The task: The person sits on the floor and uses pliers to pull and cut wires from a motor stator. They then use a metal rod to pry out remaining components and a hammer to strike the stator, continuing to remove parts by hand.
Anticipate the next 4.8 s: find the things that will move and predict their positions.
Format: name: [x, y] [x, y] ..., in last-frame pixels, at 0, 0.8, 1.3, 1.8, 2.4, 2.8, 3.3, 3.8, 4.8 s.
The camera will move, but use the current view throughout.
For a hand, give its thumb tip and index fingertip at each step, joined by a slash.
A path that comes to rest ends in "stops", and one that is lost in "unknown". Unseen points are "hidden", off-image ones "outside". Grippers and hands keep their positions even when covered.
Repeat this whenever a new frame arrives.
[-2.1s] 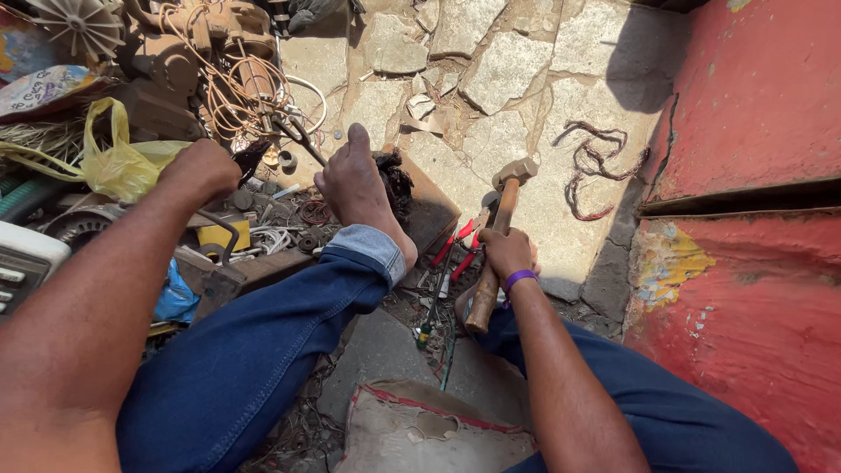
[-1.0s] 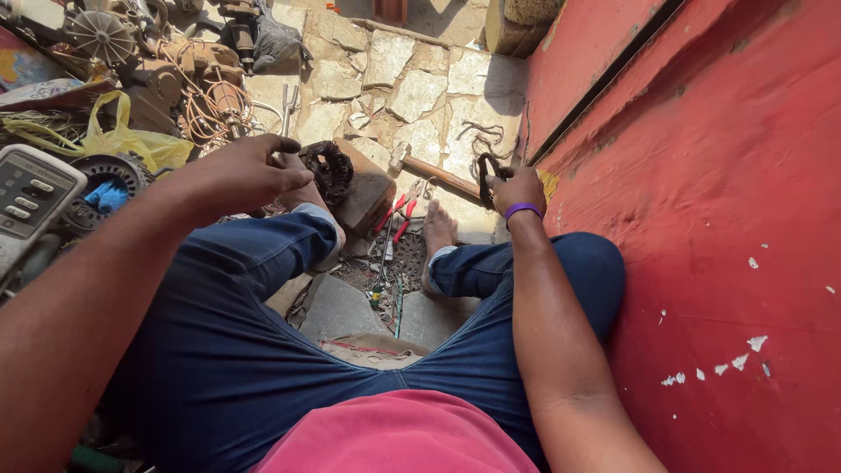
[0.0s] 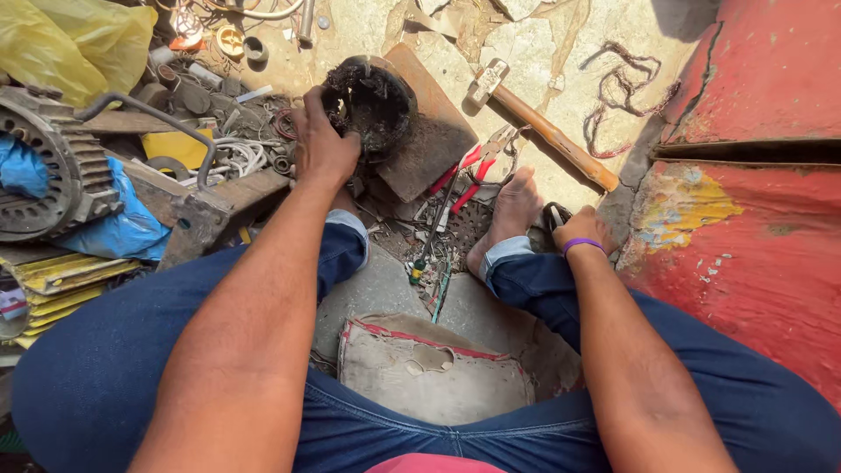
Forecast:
round motor stator with dark windings: [368, 105] [376, 108] [427, 267] [464, 291] [463, 303] [438, 324] [443, 324] [453, 317] [469, 271]
bent bundle of dark wire: [555, 217] [568, 234] stops
left hand: [356, 140]/[319, 89] [352, 115]/[314, 78] [446, 341]/[339, 320] [423, 388]/[373, 364] [463, 335]/[458, 282] [442, 321]/[450, 279] [449, 337]/[457, 290] [456, 340]/[443, 277] [440, 304]/[439, 237]
right hand: [560, 229]/[578, 215] [476, 211]/[481, 193] [499, 427]/[506, 406] [456, 417]/[434, 397] [486, 210]/[483, 192] [419, 136]/[427, 117] [546, 196]/[556, 188] [661, 265]/[686, 248] [569, 293]/[501, 267]

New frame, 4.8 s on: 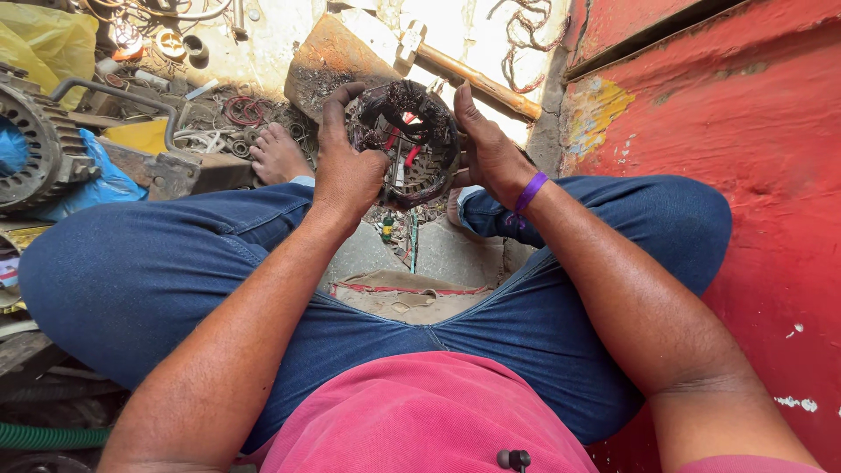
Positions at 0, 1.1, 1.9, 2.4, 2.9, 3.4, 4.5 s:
round motor stator with dark windings: [405, 142] [389, 144] [349, 122] [341, 37] [354, 12] [360, 12] [334, 16]
left hand: [377, 157]/[359, 87] [352, 128]/[359, 98] [350, 104]/[291, 95] [347, 61]/[309, 12] [357, 35]/outside [365, 32]/outside [329, 31]/outside
right hand: [470, 87]/[425, 118] [409, 155]/[426, 152] [379, 138]/[367, 150] [375, 136]/[377, 142] [401, 162]/[415, 164] [402, 163]/[412, 167] [369, 40]/[368, 62]

